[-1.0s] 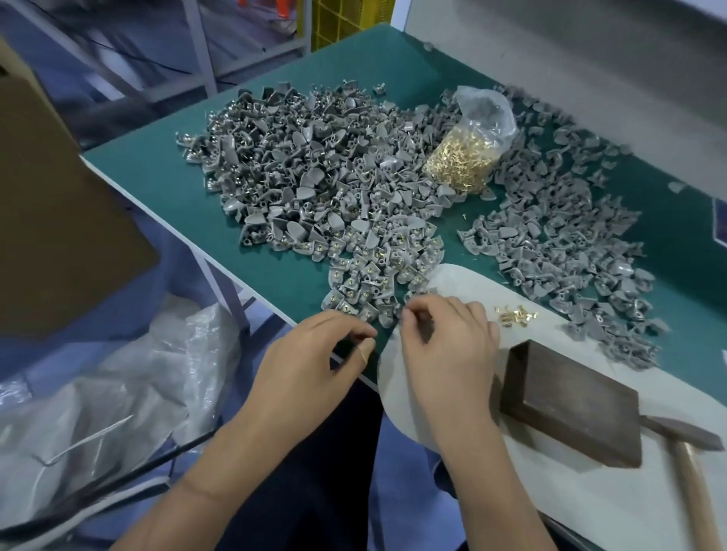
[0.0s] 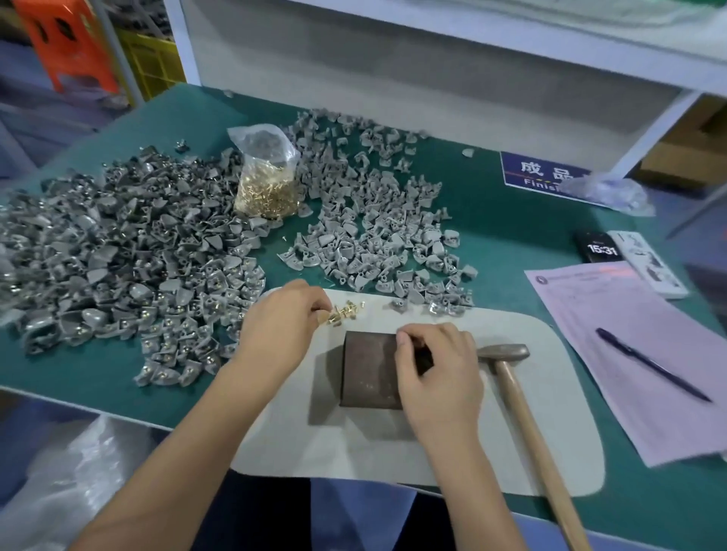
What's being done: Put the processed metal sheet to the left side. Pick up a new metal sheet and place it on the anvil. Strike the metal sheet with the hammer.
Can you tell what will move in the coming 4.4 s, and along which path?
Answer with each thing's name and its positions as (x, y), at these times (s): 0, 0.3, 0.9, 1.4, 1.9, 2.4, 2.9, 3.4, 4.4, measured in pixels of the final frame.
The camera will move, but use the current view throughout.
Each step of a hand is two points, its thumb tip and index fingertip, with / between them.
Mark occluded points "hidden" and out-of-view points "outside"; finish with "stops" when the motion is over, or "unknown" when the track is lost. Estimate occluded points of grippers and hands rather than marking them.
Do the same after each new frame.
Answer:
wooden-handled hammer: (525, 418) (525, 418) (525, 418) (525, 418) (525, 418) (525, 418) (525, 418) (521, 410) (454, 389)
small grey metal piece: (399, 306) (399, 306) (399, 306) (404, 326) (377, 375) (376, 374) (376, 374) stops
left hand: (323, 309)/(327, 311) (361, 310)/(364, 317) (392, 297)/(394, 285) (395, 329)/(389, 322) (367, 379)/(366, 371) (368, 373)/(366, 368) (370, 372)/(371, 363) stops
right hand: (407, 337)/(402, 334) (402, 336)/(404, 323) (443, 338)/(440, 336) (436, 341)/(433, 338) (389, 377)/(387, 374) (388, 375)/(387, 374) (385, 373)/(390, 388) (496, 399)/(526, 395) (456, 393)/(442, 358)

